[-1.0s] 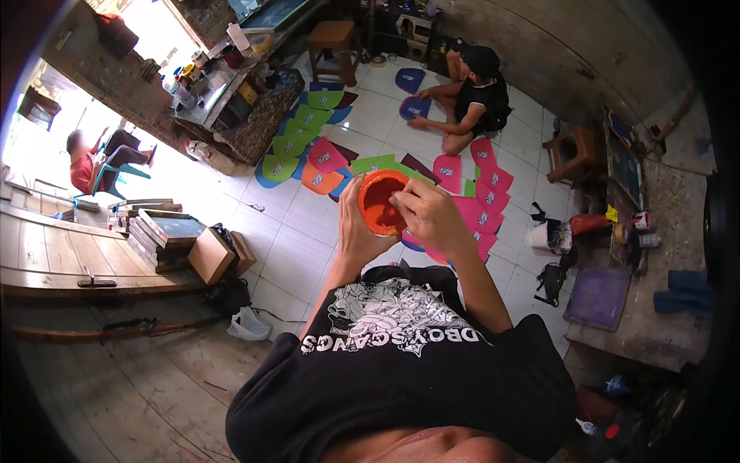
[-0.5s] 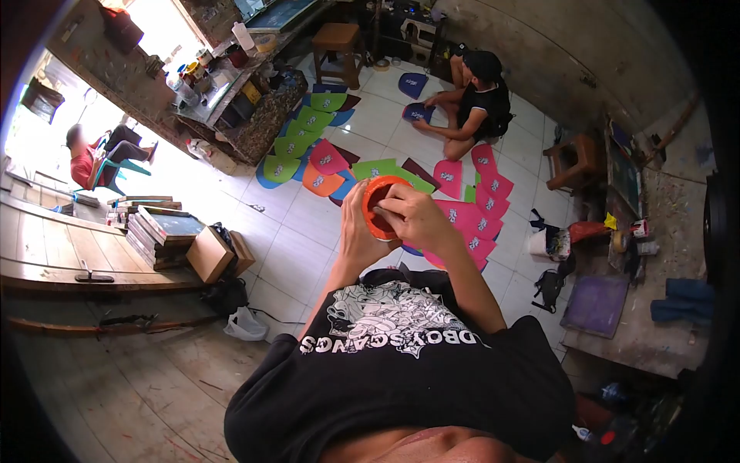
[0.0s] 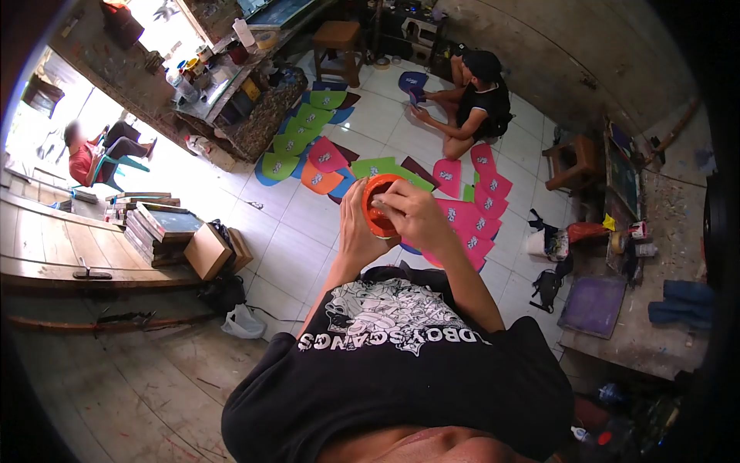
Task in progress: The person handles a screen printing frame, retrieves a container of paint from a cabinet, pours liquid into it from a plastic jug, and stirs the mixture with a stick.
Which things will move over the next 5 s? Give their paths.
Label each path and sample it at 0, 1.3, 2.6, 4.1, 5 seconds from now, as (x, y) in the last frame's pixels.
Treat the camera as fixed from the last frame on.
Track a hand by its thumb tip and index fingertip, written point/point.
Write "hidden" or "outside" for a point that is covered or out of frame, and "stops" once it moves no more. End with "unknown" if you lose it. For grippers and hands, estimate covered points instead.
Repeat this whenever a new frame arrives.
stirring stick: (376, 204) (373, 204) (381, 202) (378, 201) (391, 197)
right hand: (381, 211)/(378, 204) (375, 211)/(374, 201) (384, 210)/(383, 202) (379, 209)/(380, 202) (393, 201)/(393, 194)

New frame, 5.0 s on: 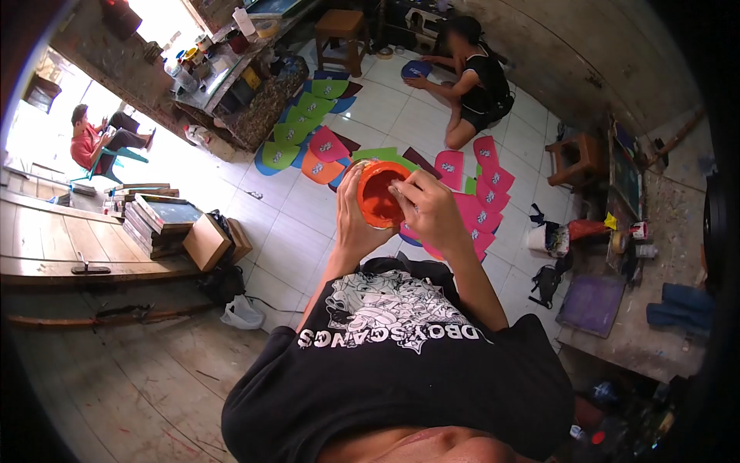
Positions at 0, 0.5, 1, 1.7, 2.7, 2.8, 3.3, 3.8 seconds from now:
orange paint container: (384, 194) (389, 198) (389, 196) (389, 194) (420, 195) (442, 192) (466, 191) (395, 167)
stirring stick: (392, 190) (387, 209) (391, 194) (397, 185) (422, 198) (454, 194) (496, 192) (387, 172)
left hand: (399, 208)/(363, 169) (397, 212)/(367, 172) (400, 210)/(366, 169) (402, 210)/(368, 169) (426, 212)/(406, 165) (447, 215)/(431, 161) (468, 217)/(463, 157) (406, 186)/(382, 140)
right hand: (393, 194)/(393, 187) (389, 211)/(389, 203) (395, 200)/(395, 192) (398, 195)/(400, 189) (424, 205)/(425, 197) (461, 201)/(464, 192) (500, 211)/(508, 200) (392, 180)/(391, 170)

